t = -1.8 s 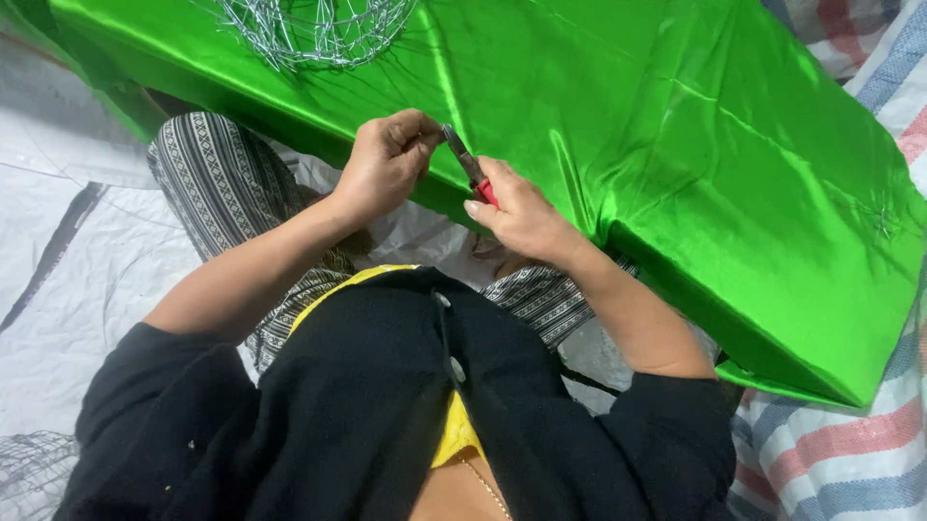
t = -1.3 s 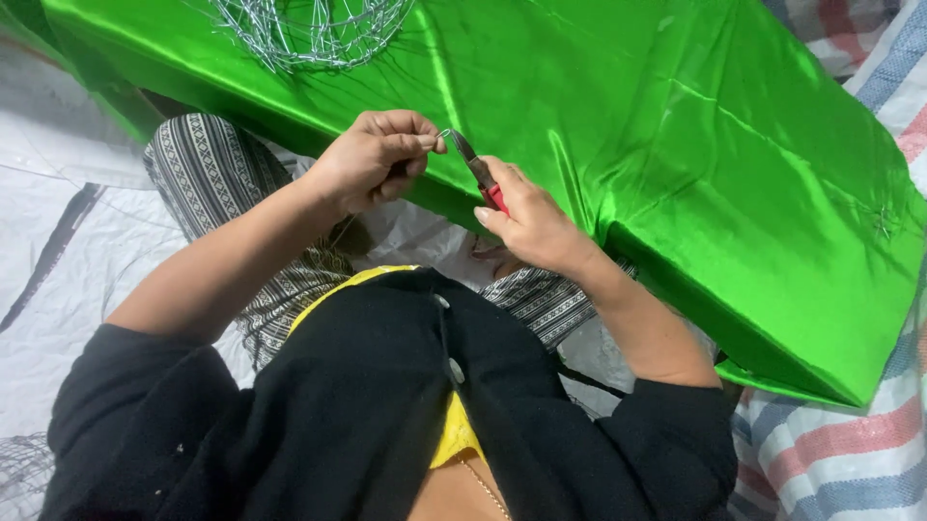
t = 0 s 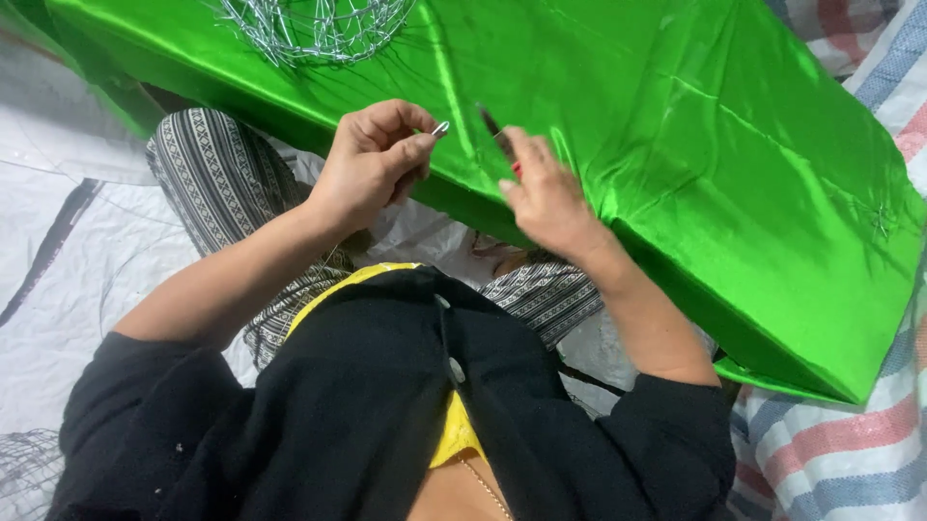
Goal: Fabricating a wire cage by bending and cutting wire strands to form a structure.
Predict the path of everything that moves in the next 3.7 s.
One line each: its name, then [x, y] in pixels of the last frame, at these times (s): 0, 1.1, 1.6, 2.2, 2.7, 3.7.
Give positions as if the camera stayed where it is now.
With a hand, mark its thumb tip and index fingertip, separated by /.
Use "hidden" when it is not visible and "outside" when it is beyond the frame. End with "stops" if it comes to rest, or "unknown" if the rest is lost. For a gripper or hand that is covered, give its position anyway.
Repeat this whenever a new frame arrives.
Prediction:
red-handled wire cutters: [508, 152] [538, 140] stops
long silver wire strand: [433, 135] [409, 160] [427, 152] [446, 165] [401, 123] [361, 121]
left hand: [430, 138]/[435, 133] [411, 166]/[408, 175] [402, 174]/[409, 183] [348, 116]/[342, 71] [391, 115]/[387, 67] [330, 147]/[349, 116]
right hand: [507, 182]/[507, 129] [415, 163]/[412, 158] [460, 107]/[448, 109] [469, 82]/[453, 66] [420, 51]/[399, 39] [429, 32]/[419, 48]

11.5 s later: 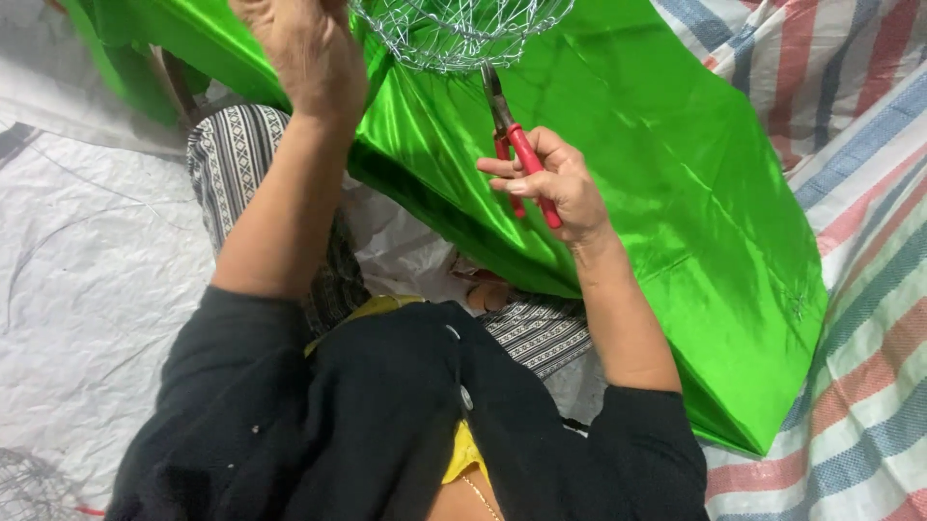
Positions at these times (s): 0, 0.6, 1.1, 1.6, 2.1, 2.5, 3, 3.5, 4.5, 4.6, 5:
red-handled wire cutters: [511, 137] [516, 132] [522, 130] [517, 128] [517, 125] [516, 121] stops
long silver wire strand: hidden hidden [289, 16] [289, 36] [286, 36] [291, 43] [292, 52] [277, 37] stops
left hand: outside [287, 8]/outside [284, 25]/[314, 19] [263, 30]/[292, 32] [264, 34]/[293, 32] [267, 41]/[292, 42] [283, 56]/[302, 50] [267, 36]/[291, 44] [267, 38]/[286, 38] [266, 37]/[287, 38] [267, 41]/[294, 43]
right hand: [519, 187]/[519, 160] [516, 173]/[523, 152] [514, 174]/[520, 150] [506, 177]/[515, 155] [513, 170]/[512, 146] [510, 169]/[518, 152] [510, 170]/[520, 151] [514, 176]/[521, 150] [506, 166]/[520, 151] [505, 165]/[519, 152] [515, 165]/[503, 122]

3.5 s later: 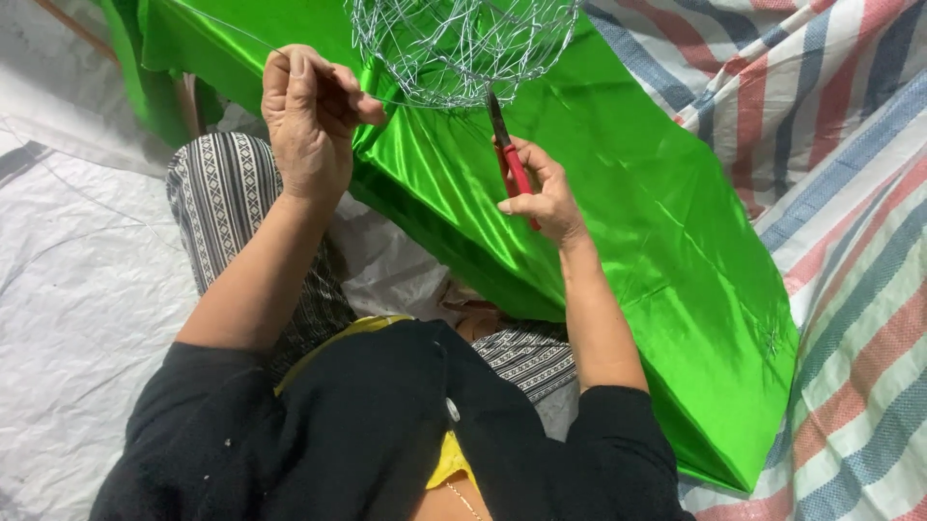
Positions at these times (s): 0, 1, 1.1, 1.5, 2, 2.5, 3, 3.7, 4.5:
long silver wire strand: [304, 64] [304, 62] [304, 63] [303, 66] [299, 60] [282, 44] [288, 43] [288, 42] [283, 56]
left hand: [296, 62]/[316, 71] [295, 64]/[312, 65] [294, 63]/[312, 66] [297, 66]/[319, 70] [289, 57]/[313, 59] [273, 40]/[306, 51] [281, 40]/[314, 50] [285, 39]/[317, 54] [276, 48]/[306, 59]
right hand: [505, 203]/[511, 180] [497, 194]/[510, 181] [496, 194]/[510, 182] [505, 194]/[496, 155] [508, 203]/[502, 160] [509, 203]/[507, 170] [516, 189]/[513, 160] [529, 186]/[524, 159] [522, 188]/[513, 156]

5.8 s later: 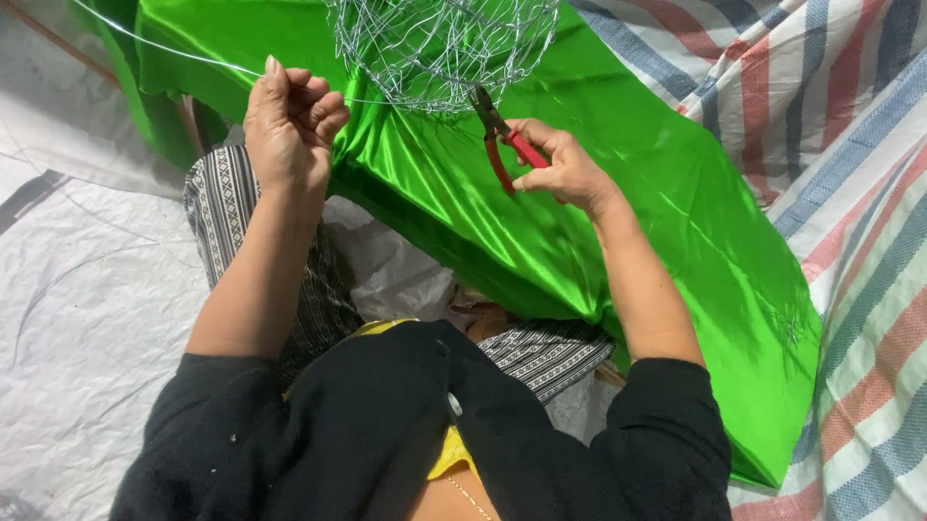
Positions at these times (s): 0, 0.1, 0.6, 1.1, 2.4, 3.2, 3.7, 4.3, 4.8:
left hand: [263, 66]/[295, 80] [263, 64]/[295, 78] [259, 68]/[289, 81] [257, 66]/[289, 82] [264, 70]/[297, 83] [266, 72]/[299, 86] [262, 75]/[301, 87] [290, 84]/[313, 92] [278, 73]/[305, 86]
right hand: [516, 181]/[497, 135] [521, 177]/[497, 127] [508, 186]/[484, 133] [504, 179]/[501, 159] [508, 175]/[512, 166] [490, 157]/[508, 163] [499, 176]/[511, 173] [493, 168]/[506, 166] [491, 158]/[515, 162]

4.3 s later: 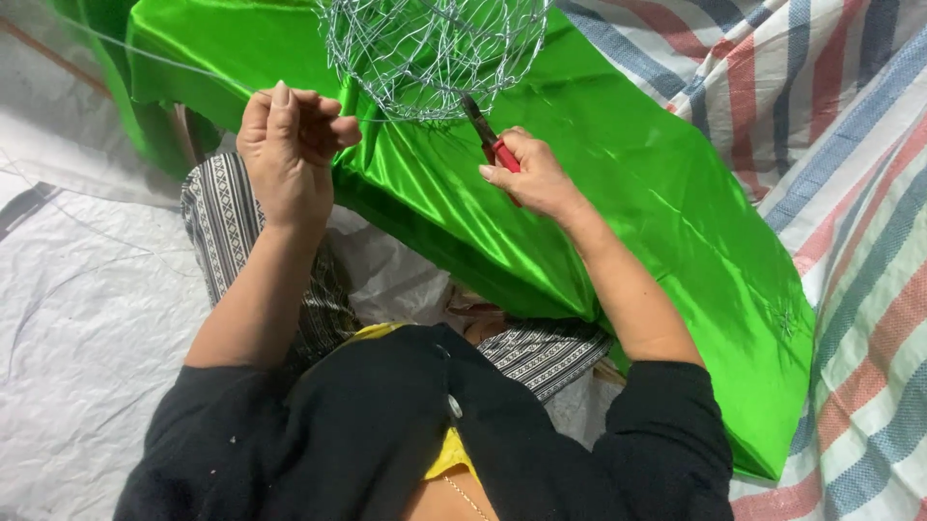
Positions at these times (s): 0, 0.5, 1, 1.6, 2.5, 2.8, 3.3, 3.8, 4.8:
red-handled wire cutters: [495, 146] [495, 141] [506, 153] [554, 202] [578, 226] stops
long silver wire strand: [272, 97] [272, 91] [283, 79] [267, 73] [316, 129] [354, 131] [351, 139] [330, 96] [317, 88]
left hand: [281, 95]/[304, 102] [269, 84]/[296, 97] [282, 71]/[308, 88] [256, 66]/[280, 76] [228, 80]/[258, 80] [238, 82]/[267, 83] [250, 90]/[279, 94] [290, 53]/[307, 64] [291, 73]/[310, 72]
right hand: [486, 171]/[499, 168] [484, 162]/[508, 164] [500, 180]/[519, 176] [540, 217]/[561, 213] [507, 203]/[510, 183] [508, 191]/[522, 169] [498, 191]/[505, 188] [469, 141]/[471, 131] [453, 134]/[459, 98]

